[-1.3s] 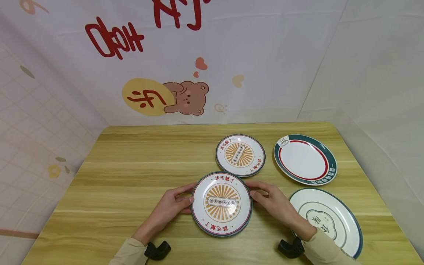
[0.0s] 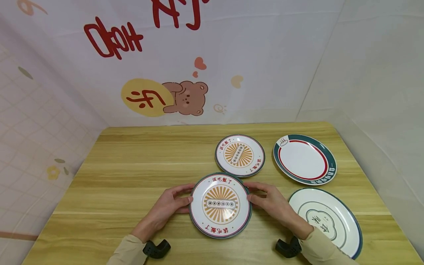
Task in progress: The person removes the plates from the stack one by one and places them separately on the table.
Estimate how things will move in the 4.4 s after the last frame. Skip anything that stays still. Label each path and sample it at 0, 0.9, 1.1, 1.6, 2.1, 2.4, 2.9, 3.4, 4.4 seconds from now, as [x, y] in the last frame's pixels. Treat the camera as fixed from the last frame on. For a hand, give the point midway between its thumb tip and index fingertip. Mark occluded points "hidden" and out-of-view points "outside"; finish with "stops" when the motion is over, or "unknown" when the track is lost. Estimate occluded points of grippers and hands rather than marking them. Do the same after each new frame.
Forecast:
white plate with orange sunburst: [220, 205] [218, 205] [215, 204] [214, 200] [210, 197] [208, 194] [204, 187] [202, 180] [194, 165]
left hand: [194, 194] [193, 194] [190, 193] [187, 191] [182, 190] [180, 187] [175, 183] [173, 178] [167, 165]

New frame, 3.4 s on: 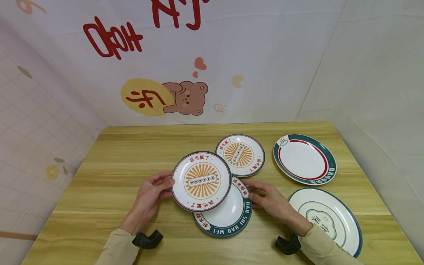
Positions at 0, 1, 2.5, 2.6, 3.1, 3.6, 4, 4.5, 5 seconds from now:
white plate with orange sunburst: [201, 180] [194, 165] [188, 156] stops
left hand: [173, 178] [167, 165] [163, 155] [163, 154] [163, 153] [164, 153] [164, 153] [164, 153] [160, 152]

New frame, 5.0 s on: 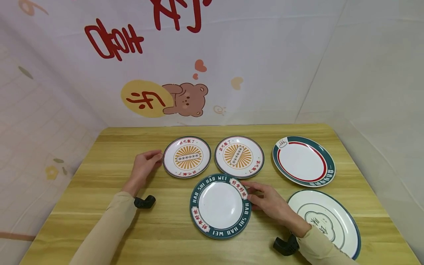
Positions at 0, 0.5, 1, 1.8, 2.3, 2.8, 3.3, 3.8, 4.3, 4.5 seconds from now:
left hand: [160, 153] [157, 155] [168, 165] [187, 189] [190, 192] [192, 194] [193, 196] stops

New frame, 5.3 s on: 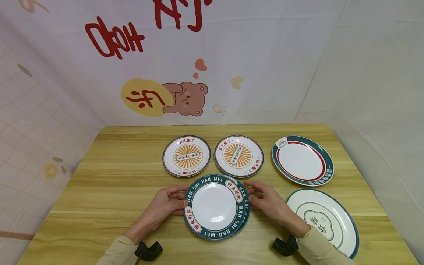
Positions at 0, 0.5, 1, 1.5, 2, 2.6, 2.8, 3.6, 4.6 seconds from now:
teal-rimmed HAO SHI HAO WEI plate: [214, 207] [210, 206] [207, 205] [201, 202] [193, 197] [182, 189] [177, 186] [160, 176] [147, 166]
left hand: [189, 196] [184, 195] [180, 195] [174, 195] [165, 190] [154, 185] [150, 183] [132, 178] [120, 169]

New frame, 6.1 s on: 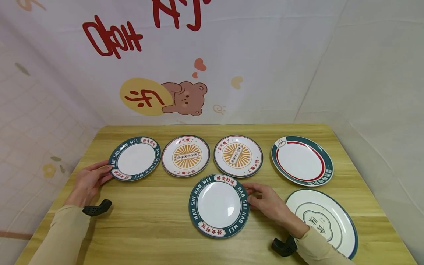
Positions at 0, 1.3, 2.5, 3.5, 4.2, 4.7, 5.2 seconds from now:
teal-rimmed HAO SHI HAO WEI plate: [219, 205] [219, 205] [219, 205] [219, 205] [222, 209] [228, 209] [236, 211]
left hand: [109, 164] [101, 160] [166, 176] [191, 195] [193, 199] [192, 194] [187, 188]
right hand: [245, 193] [245, 193] [245, 193] [246, 192] [247, 196] [254, 196] [261, 196]

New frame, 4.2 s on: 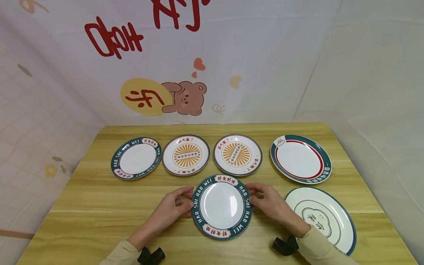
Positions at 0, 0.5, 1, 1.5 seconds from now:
teal-rimmed HAO SHI HAO WEI plate: [222, 207] [228, 207] [235, 208] hidden
left hand: [194, 197] [192, 192] [187, 186] unknown
right hand: [247, 193] [254, 193] [261, 194] unknown

